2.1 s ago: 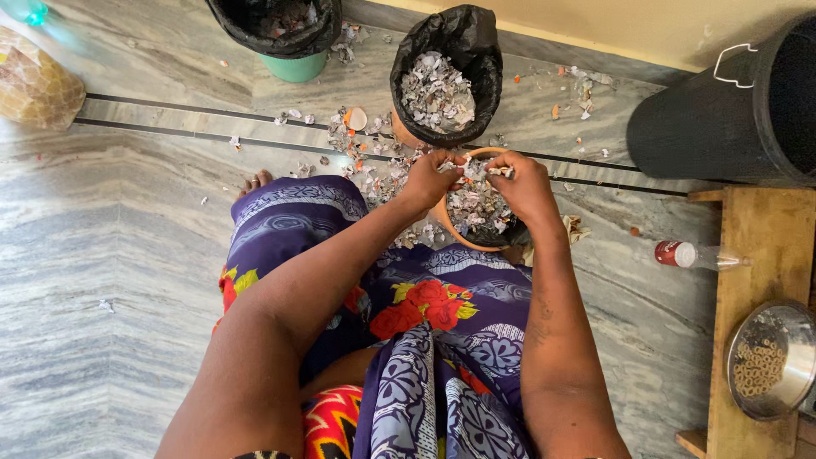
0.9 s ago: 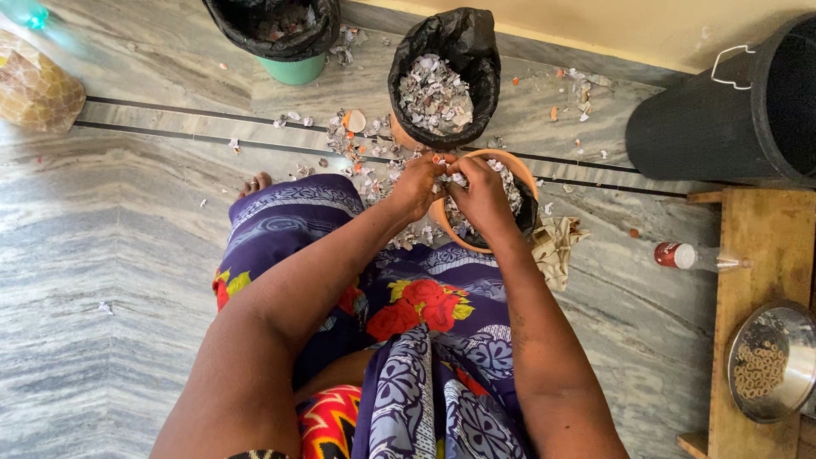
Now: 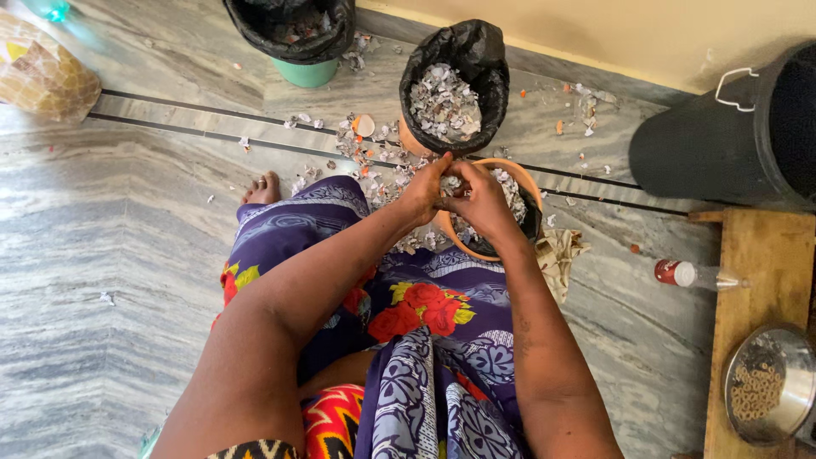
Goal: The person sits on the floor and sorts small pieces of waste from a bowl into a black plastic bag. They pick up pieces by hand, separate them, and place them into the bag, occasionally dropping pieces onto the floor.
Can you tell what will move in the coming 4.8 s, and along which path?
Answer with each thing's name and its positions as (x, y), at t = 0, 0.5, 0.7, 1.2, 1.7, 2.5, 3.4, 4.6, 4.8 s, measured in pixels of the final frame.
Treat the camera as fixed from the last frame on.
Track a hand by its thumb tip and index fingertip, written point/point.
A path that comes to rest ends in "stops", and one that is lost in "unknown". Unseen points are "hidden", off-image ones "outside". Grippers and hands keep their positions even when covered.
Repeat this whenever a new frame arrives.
handful of paper scraps: (454, 186) (471, 179) (505, 179) hidden hidden hidden hidden hidden hidden
handful of paper scraps: hidden hidden hidden (396, 211) (396, 211) (401, 203) (488, 225) (485, 199) (492, 205)
left hand: (447, 153)/(461, 168) (455, 162)/(464, 169) (433, 165)/(439, 161) (364, 182)/(361, 177) (359, 193)/(348, 161) (402, 208)/(399, 192) (483, 234)/(482, 208) (489, 205)/(484, 196) (490, 208)/(489, 200)
right hand: (438, 200)/(446, 173) (465, 187)/(465, 171) (496, 182)/(498, 167) (409, 210)/(424, 188) (431, 202)/(460, 178) (397, 206)/(401, 190) (480, 232)/(487, 226) (483, 217)/(482, 201) (494, 216)/(490, 200)

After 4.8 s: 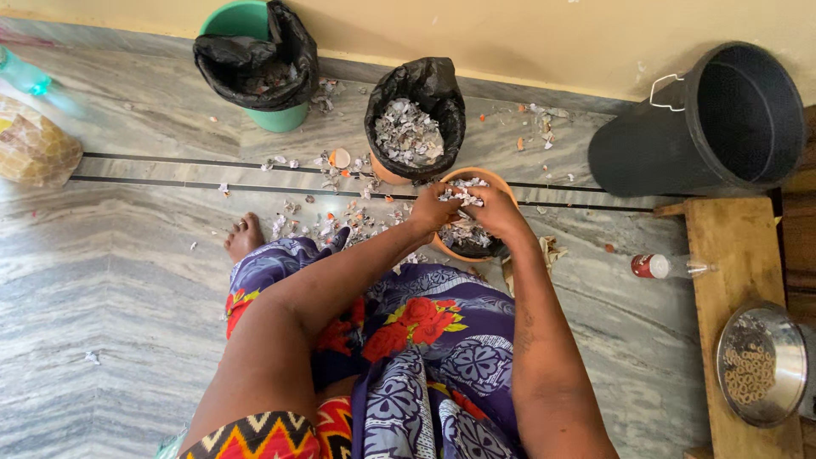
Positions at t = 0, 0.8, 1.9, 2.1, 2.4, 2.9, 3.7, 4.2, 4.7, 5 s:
handful of paper scraps: (462, 194) (467, 197) (467, 203) (457, 198) (452, 196) (461, 199) (478, 205) hidden hidden hidden
left hand: (462, 201)/(461, 194) (453, 203)/(454, 195) (449, 199)/(447, 194) (454, 204)/(452, 198) (450, 204)/(448, 193) (455, 206)/(453, 205) (476, 224)/(471, 193) (460, 188)/(465, 184) (437, 156)/(438, 149) (440, 152)/(440, 145)
right hand: (466, 207)/(461, 192) (483, 213)/(487, 180) (497, 219)/(495, 200) (460, 225)/(458, 186) (451, 216)/(449, 184) (469, 203)/(468, 192) (487, 205)/(489, 192) (463, 227)/(470, 225) (417, 213)/(421, 202) (386, 224)/(388, 208)

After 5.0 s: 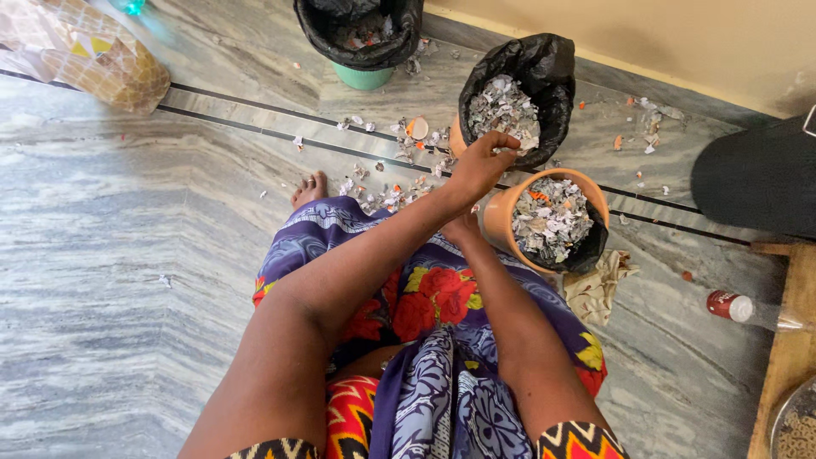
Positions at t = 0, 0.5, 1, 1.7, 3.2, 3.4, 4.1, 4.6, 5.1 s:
handful of paper scraps: hidden hidden hidden (505, 212) (521, 187) (523, 187) (551, 195) (525, 195) (513, 192)
left hand: (512, 154)/(514, 145) (514, 152)/(515, 142) (501, 152)/(501, 145) (515, 157)/(507, 160) (516, 178)/(512, 179) (513, 175)/(510, 175) (513, 172)/(516, 179) (511, 170)/(519, 178) (505, 170)/(516, 177)
right hand: (432, 210)/(438, 193) (426, 222)/(433, 217) (421, 231)/(431, 226) (490, 216)/(491, 206) (533, 199)/(531, 179) (537, 196)/(535, 179) (553, 197)/(556, 188) (540, 200)/(544, 190) (524, 201)/(527, 186)

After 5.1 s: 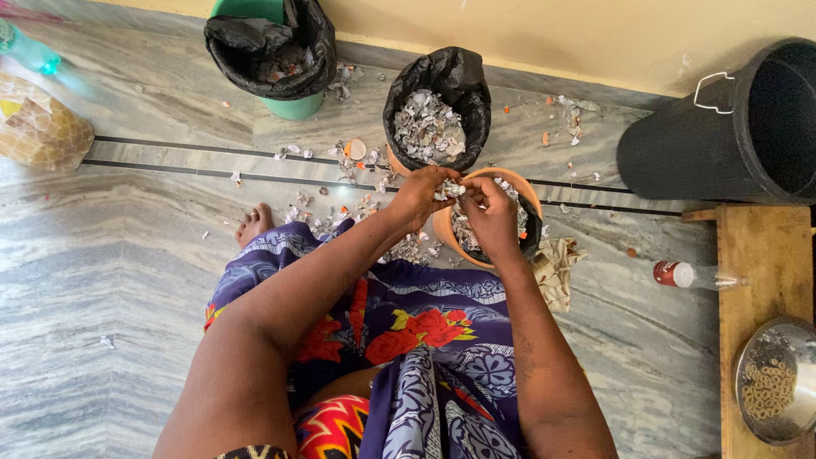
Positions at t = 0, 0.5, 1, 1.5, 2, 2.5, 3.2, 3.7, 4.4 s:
handful of paper scraps: (451, 190) (449, 194) (458, 190) (456, 195) (462, 196) (464, 200) (513, 190) hidden hidden
left hand: (442, 172)/(454, 176) (447, 166)/(463, 183) (445, 163)/(462, 178) (450, 167)/(463, 179) (451, 168)/(468, 176) (456, 167)/(474, 182) (447, 162)/(459, 175) (432, 158)/(446, 169) (410, 140)/(426, 148)
right hand: (461, 196)/(461, 182) (451, 199)/(454, 185) (458, 199)/(464, 182) (443, 204)/(452, 185) (452, 199)/(456, 188) (453, 201)/(454, 194) (506, 190)/(507, 183) (487, 196)/(482, 194) (378, 260)/(377, 254)

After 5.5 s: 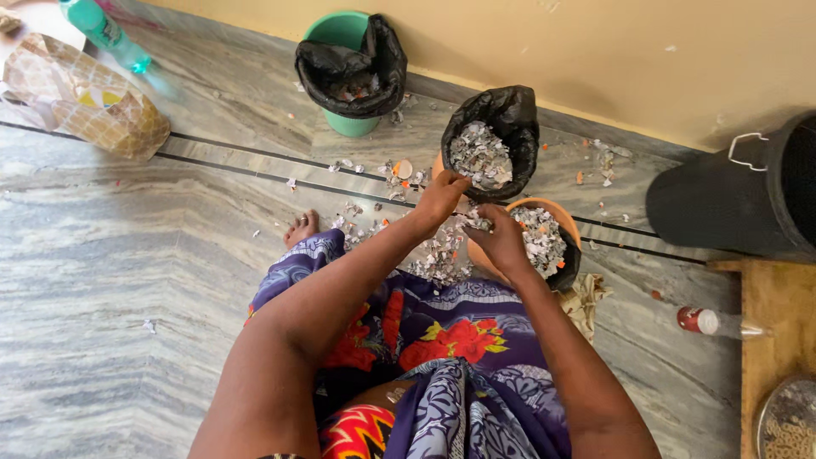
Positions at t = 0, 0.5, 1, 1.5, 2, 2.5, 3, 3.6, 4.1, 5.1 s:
handful of paper scraps: (476, 221) (482, 223) (486, 220) (483, 223) (490, 212) (487, 215) (487, 215) (483, 217) (485, 227) (479, 226)
left hand: (467, 179)/(466, 182) (487, 194)/(491, 209) (489, 194)/(490, 205) (490, 196)/(490, 207) (485, 192)/(488, 199) (497, 202)/(489, 207) (481, 181)/(486, 204) (479, 186)/(485, 199) (492, 202)/(486, 215) (486, 190)/(491, 209)
right hand: (468, 229)/(475, 212) (469, 230)/(478, 205) (490, 223)/(495, 199) (494, 219)/(493, 205) (510, 215)/(507, 204) (499, 213)/(495, 207) (522, 222)/(525, 207) (495, 216)/(491, 209) (484, 224)/(481, 211) (507, 230)/(510, 223)

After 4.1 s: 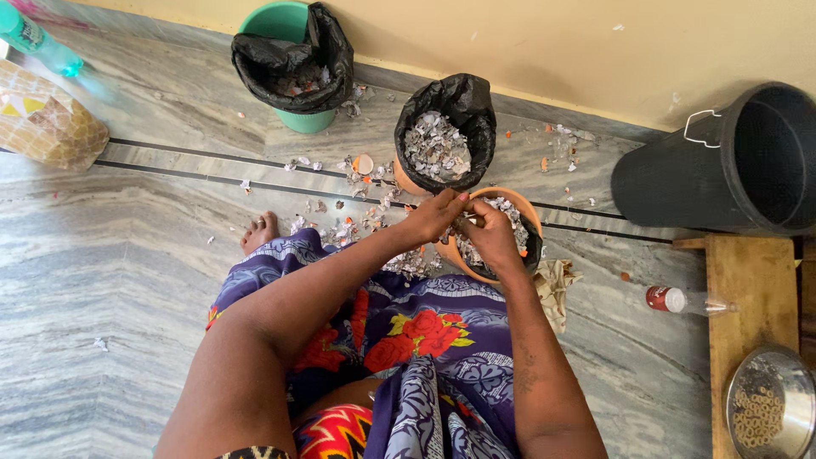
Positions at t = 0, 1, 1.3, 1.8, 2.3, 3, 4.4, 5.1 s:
handful of paper scraps: (459, 222) (452, 220) (451, 225) (456, 228) (453, 225) (449, 234) (437, 248) (436, 255)
right hand: (457, 218)/(454, 205) (480, 223)/(484, 216) (461, 221)/(457, 213) (450, 227)/(449, 219) (464, 218)/(459, 217) (462, 221)/(452, 217) (425, 257)/(422, 242) (430, 246)/(428, 233)

